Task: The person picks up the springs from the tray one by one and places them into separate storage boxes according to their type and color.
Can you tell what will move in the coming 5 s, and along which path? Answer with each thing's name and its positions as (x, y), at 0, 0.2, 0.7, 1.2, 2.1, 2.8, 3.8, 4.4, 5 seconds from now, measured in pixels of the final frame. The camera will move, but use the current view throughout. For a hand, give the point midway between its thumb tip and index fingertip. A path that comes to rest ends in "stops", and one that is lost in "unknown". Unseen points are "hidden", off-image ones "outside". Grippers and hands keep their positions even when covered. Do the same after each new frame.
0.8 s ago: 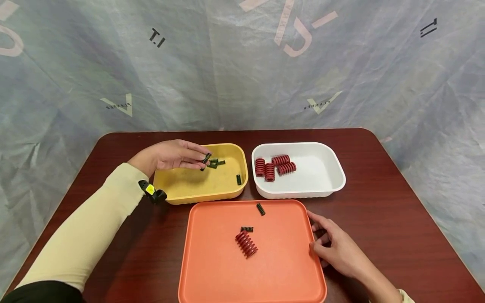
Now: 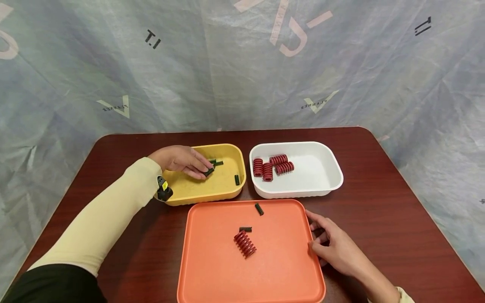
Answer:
small dark green spring: (209, 172) (235, 187) stops
left hand: (209, 170) (210, 170) (214, 169) (224, 172) (256, 199) (268, 209) (254, 221) (260, 218) (269, 213)

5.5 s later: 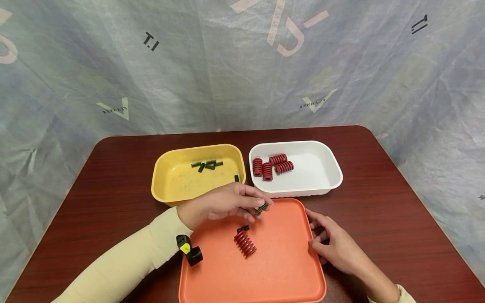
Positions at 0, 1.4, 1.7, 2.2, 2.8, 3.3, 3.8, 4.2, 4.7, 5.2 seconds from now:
small dark green spring: (261, 208) (207, 165) (203, 168) (202, 173) (201, 173) (234, 176) stops
left hand: (268, 205) (212, 160) (206, 164) (204, 169) (201, 168) (208, 165) (228, 195) (241, 219) (245, 224) (246, 229)

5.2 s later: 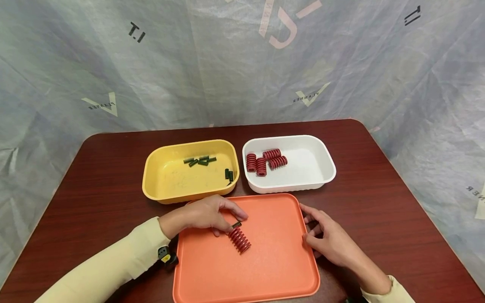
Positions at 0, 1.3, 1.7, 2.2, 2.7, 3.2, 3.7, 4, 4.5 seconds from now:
small dark green spring: (236, 224) (236, 217) (238, 214) (223, 190) (204, 172) (201, 163) (200, 163) (200, 165) (199, 169)
left hand: (240, 226) (238, 215) (239, 213) (224, 189) (205, 171) (200, 163) (199, 163) (200, 164) (199, 166)

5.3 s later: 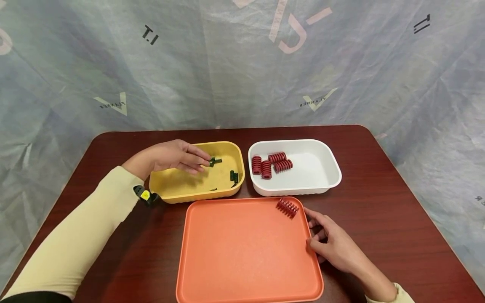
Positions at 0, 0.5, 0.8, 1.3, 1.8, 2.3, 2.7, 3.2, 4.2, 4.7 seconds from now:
left hand: (206, 161) (204, 169) (203, 196) (195, 231) (187, 232) stops
right hand: (306, 226) (306, 225) (306, 226) (306, 226) (307, 226) (306, 226) (305, 225) (306, 224) (294, 208) (291, 211)

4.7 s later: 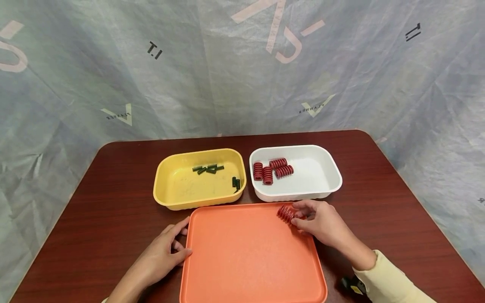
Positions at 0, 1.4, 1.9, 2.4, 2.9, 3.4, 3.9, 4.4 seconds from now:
large red spring: (288, 215) (285, 209) (290, 187) (287, 167) (284, 163) (283, 164) (280, 164) (292, 181)
right hand: (292, 215) (291, 205) (294, 183) (292, 165) (288, 159) (287, 160) (284, 160) (289, 158)

